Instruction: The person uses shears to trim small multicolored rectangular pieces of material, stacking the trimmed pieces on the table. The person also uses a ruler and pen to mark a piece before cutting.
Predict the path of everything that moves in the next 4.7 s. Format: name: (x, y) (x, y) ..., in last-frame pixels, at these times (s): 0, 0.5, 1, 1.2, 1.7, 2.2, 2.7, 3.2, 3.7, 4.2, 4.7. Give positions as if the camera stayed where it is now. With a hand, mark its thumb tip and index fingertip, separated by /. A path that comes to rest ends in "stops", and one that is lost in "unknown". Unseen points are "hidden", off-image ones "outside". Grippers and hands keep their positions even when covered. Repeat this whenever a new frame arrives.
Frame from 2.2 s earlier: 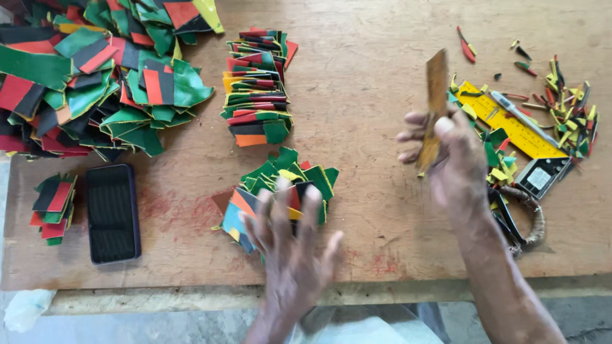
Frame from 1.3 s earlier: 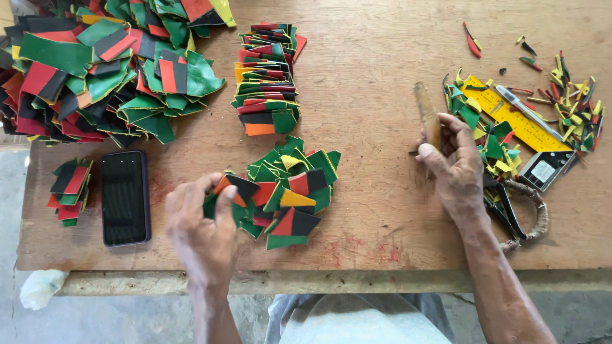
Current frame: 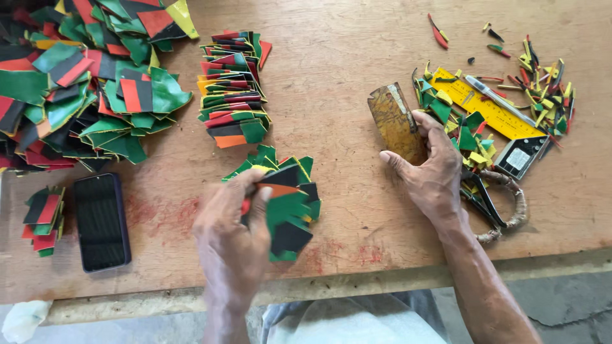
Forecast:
worn brown rectangular template: (398, 124) (400, 129) (432, 140) stops
green, orange and black patchwork piece: (282, 199) (243, 182) (269, 196) (270, 188) (367, 155) (367, 155) (367, 155) (372, 154) (371, 167) (371, 167) (378, 171)
yellow try square ruler with black handle: (491, 113) (491, 113) (491, 113) (491, 113) (491, 113) (491, 113) (491, 113) (491, 113) (527, 98) (597, 55) (492, 146)
white translucent pen: (499, 101) (499, 101) (499, 101) (499, 101) (495, 81) (499, 99) (502, 90) (560, 82) (575, 84) outside (557, 161)
left hand: (267, 190)/(259, 173) (216, 169)/(212, 168) (262, 196)/(262, 185) (264, 183)/(257, 171) (350, 171)/(345, 141) (328, 179)/(327, 164) (332, 179)/(332, 166) (403, 190)/(409, 164) (491, 241)/(503, 174) (482, 233)/(477, 154) (376, 193)/(363, 141)
right hand: (380, 154)/(414, 113) (396, 151)/(421, 116) (434, 152)/(451, 125) (498, 121)/(500, 109) (499, 106)/(511, 101) (502, 121)/(510, 104) (500, 120)/(510, 109) (537, 114)/(554, 113) (515, 135)/(549, 125) outside (511, 193)/(502, 182)

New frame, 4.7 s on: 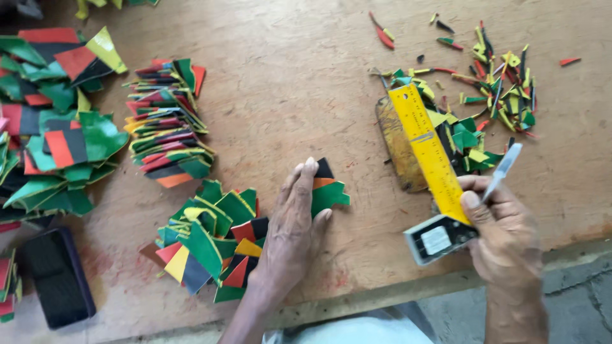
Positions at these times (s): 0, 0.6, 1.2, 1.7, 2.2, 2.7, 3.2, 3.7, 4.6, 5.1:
green, orange and black patchwork piece: (325, 188) (315, 203) (340, 200) stops
yellow try square ruler with black handle: (431, 161) (326, 209) (321, 213) (324, 214) (327, 207) (329, 217) (326, 214) (326, 215) (326, 214) (331, 216)
white translucent pen: (500, 173) (337, 274) (346, 294) (358, 295) (338, 285) (345, 300) (341, 298) (342, 298) (342, 299) (464, 252)
left hand: (328, 209)/(304, 159) (311, 212)/(312, 176) (312, 218)/(319, 182) (314, 218)/(322, 182) (318, 222)/(320, 180) (316, 223)/(321, 182) (317, 221)/(321, 179) (312, 221)/(322, 176) (314, 221)/(323, 177) (326, 221)/(325, 174)
right hand: (469, 195)/(460, 182) (345, 285)/(336, 238) (358, 280)/(340, 254) (368, 275)/(362, 262) (349, 287)/(333, 247) (357, 292)/(332, 262) (355, 290)/(328, 259) (359, 288)/(329, 257) (354, 290)/(331, 258) (408, 240)/(389, 221)

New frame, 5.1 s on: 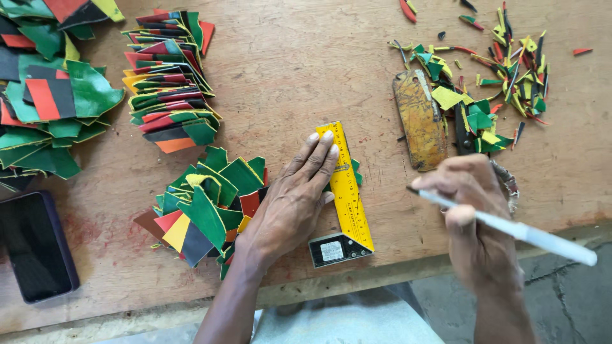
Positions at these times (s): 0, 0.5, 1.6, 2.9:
green, orange and black patchwork piece: (357, 172) (357, 172) (357, 172) (339, 163)
yellow try square ruler with black handle: (345, 187) (346, 187) (344, 191) (422, 157)
white translucent pen: (502, 226) (422, 187) (413, 225) (411, 263)
left hand: (332, 196)/(335, 146) (335, 200)/(335, 145) (332, 203)/(332, 146) (328, 188)/(323, 136)
right hand: (424, 217)/(404, 196) (378, 176)/(376, 168) (369, 217)/(367, 209) (411, 248)/(404, 211)

